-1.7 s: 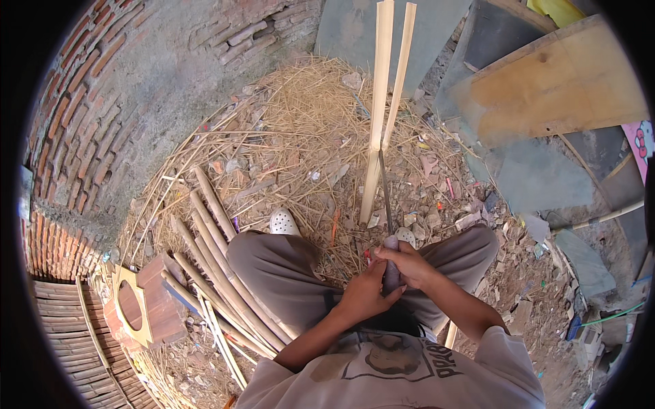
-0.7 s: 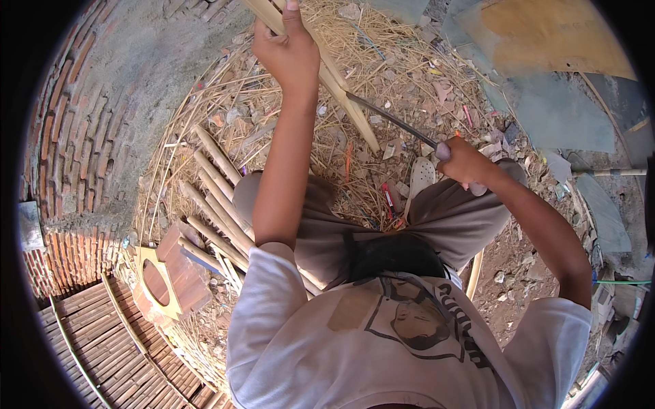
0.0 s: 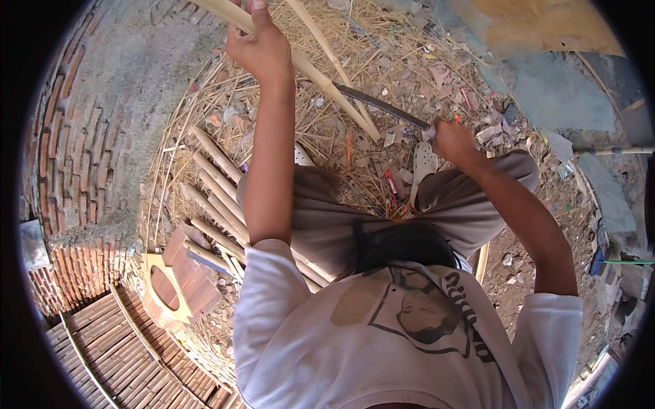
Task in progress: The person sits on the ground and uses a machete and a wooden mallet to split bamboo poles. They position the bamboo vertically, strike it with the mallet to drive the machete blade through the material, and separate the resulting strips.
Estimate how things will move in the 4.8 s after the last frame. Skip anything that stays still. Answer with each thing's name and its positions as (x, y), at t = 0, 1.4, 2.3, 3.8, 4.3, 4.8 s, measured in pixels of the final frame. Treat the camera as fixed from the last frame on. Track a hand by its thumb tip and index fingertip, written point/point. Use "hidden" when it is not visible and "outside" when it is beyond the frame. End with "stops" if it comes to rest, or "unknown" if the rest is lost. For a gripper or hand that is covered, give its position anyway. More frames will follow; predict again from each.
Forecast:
machete: (391, 110) (405, 102) (418, 28) (426, 33) (403, 32) (419, 24)
wide bamboo slat: (301, 61) (257, 48) (345, 21) (343, 21) (345, 22) (349, 23)
left hand: (256, 3)/(244, 2) (211, 7)/(238, 2) outside/(364, 4) outside/(360, 7) outside/(361, 10) outside/(364, 13)
right hand: (434, 136)/(438, 131) (416, 160)/(422, 164) (452, 194)/(458, 186) (451, 185)/(457, 182) (437, 187)/(447, 180) (438, 182)/(450, 179)

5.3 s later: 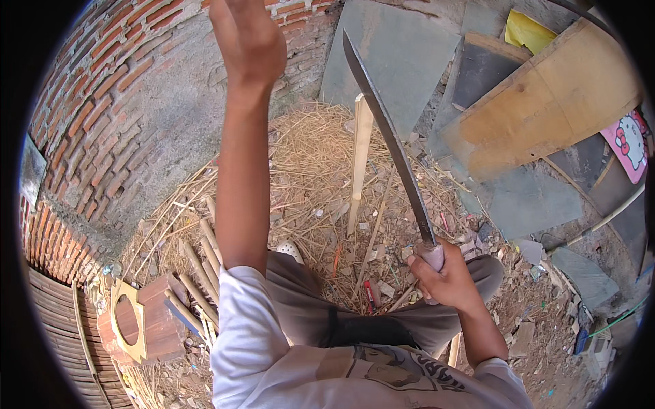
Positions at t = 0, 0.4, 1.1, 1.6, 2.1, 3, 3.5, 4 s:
machete: (403, 172) (400, 167) (416, 168) (406, 171) (386, 163) (294, 161) (266, 130) (258, 122)
wooden mallet stick: hidden hidden hidden hidden hidden hidden (458, 318) (467, 300)
left hand: (304, 35)/outside (487, 84)/(464, 14) unknown
right hand: (411, 262)/(416, 262) (411, 258)/(418, 260) (426, 257)/(432, 261) (421, 253)/(427, 254) (406, 251)/(415, 255) (284, 224)/(283, 222) (466, 313)/(479, 313) (444, 334)/(449, 334)

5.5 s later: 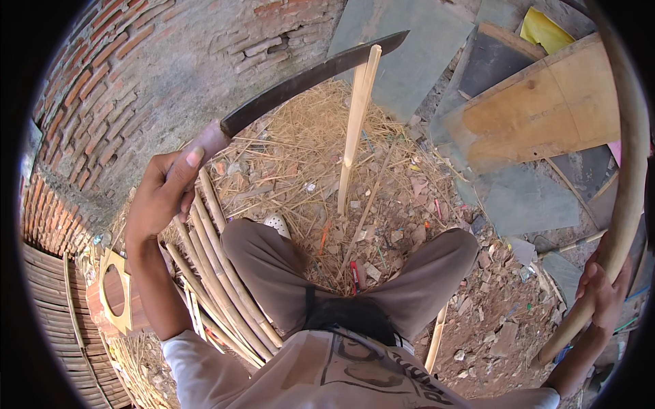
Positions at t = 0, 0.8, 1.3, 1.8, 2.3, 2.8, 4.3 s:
machete: (278, 94) (278, 116) (278, 137) (278, 158) (275, 172) (299, 182) (285, 185)
wooden mallet stick: (626, 210) (598, 209) (573, 283) (584, 283) (550, 206) (461, 212) (535, 213)
left hand: (195, 149)/(186, 193) (201, 161)/(192, 200) (212, 176)/(203, 214) (222, 196)/(216, 226) (224, 212)/(219, 237) (255, 223)/(242, 235) (256, 228)/(246, 235)
right hand: (590, 263)/(598, 237) (541, 266)/(551, 248) (589, 245)/(588, 229) (586, 260)/(584, 236) (529, 292)/(539, 265) (479, 300)/(483, 281) (497, 241)/(500, 236)

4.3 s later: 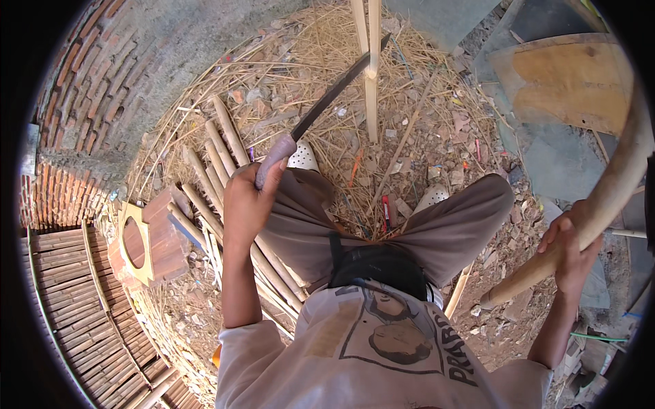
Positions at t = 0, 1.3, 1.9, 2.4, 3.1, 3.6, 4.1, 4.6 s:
machete: (317, 109) (322, 120) (334, 120) (344, 129) (361, 139) (377, 157) (393, 156) (406, 162)
wooden mallet stick: (604, 204) (478, 184) (468, 191) (507, 160) (469, 199) (502, 240) hidden hidden
left hand: (280, 165)/(268, 171) (287, 171)/(275, 179) (307, 164)/(288, 180) (325, 174)/(307, 190) (347, 181)/(329, 196) (385, 204)/(372, 207) (411, 210)/(399, 204) (386, 161)/(359, 136)
right hand: (563, 221)/(564, 214) (482, 253)/(485, 241) (468, 258)/(470, 245) (485, 246)/(491, 238) (471, 257)/(474, 250) (469, 282)/(474, 283) (482, 247)/(489, 242) (398, 198)/(398, 197)

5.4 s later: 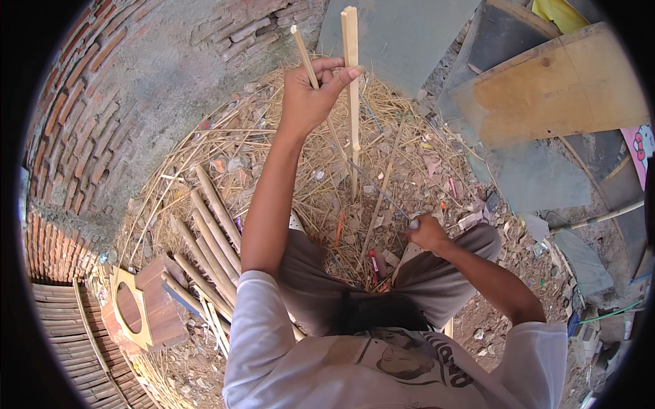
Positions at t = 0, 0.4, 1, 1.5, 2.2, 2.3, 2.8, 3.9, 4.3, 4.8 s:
machete: (387, 196) (378, 198) (366, 221) (362, 209) (369, 210) (368, 209) (363, 214) (373, 225) (369, 233) (372, 225)
wide bamboo slat: (350, 102) (330, 112) (300, 121) (301, 135) (305, 125) (304, 126) (316, 138) (308, 132) (281, 135) (250, 123)
left hand: (356, 70)/(349, 67) (338, 70)/(333, 64) (301, 87)/(292, 78) (305, 92)/(300, 78) (293, 98)/(309, 69) (292, 97)/(311, 70) (320, 111)/(341, 91) (334, 142)/(360, 111) (278, 121)/(300, 96) (225, 74)/(238, 53)
right hand: (408, 232)/(415, 230) (399, 237)/(403, 242) (373, 252)/(376, 254) (374, 258)/(381, 259) (384, 245)/(390, 240) (384, 243)/(390, 238) (378, 252)/(384, 253) (380, 247)/(385, 247) (368, 248)/(372, 248) (384, 248)/(391, 247)

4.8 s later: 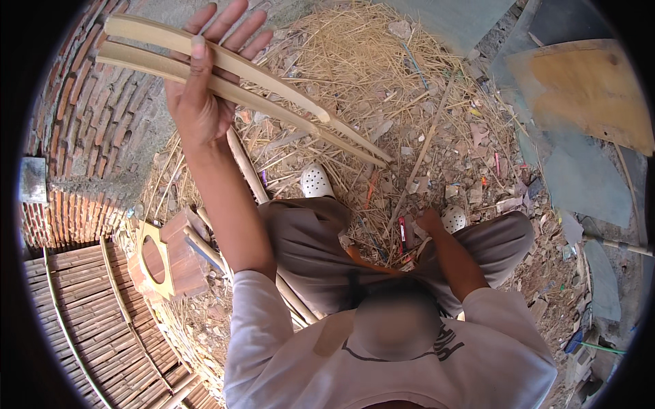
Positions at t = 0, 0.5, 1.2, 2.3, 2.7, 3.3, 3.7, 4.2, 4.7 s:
machete: (405, 192) (409, 184) (432, 176) (492, 146) (485, 167) (464, 156) (517, 171) (560, 285) (483, 238)
wide bamboo slat: (251, 87) (83, 161) (217, 292) (236, 282) (236, 282) (236, 282) (236, 282) hidden hidden
thin bamboo strip: (423, 151) (423, 151) (423, 151) (421, 144) (425, 144) (288, 109) (141, 259) (227, 275) hidden
right hand: (416, 217)/(422, 217) (420, 210)/(422, 212) (435, 200)/(435, 206) (458, 183)/(462, 189) (454, 197)/(458, 204) (434, 185)/(437, 190) (474, 225)/(481, 230) (528, 295)/(524, 303) (475, 261)/(476, 262)

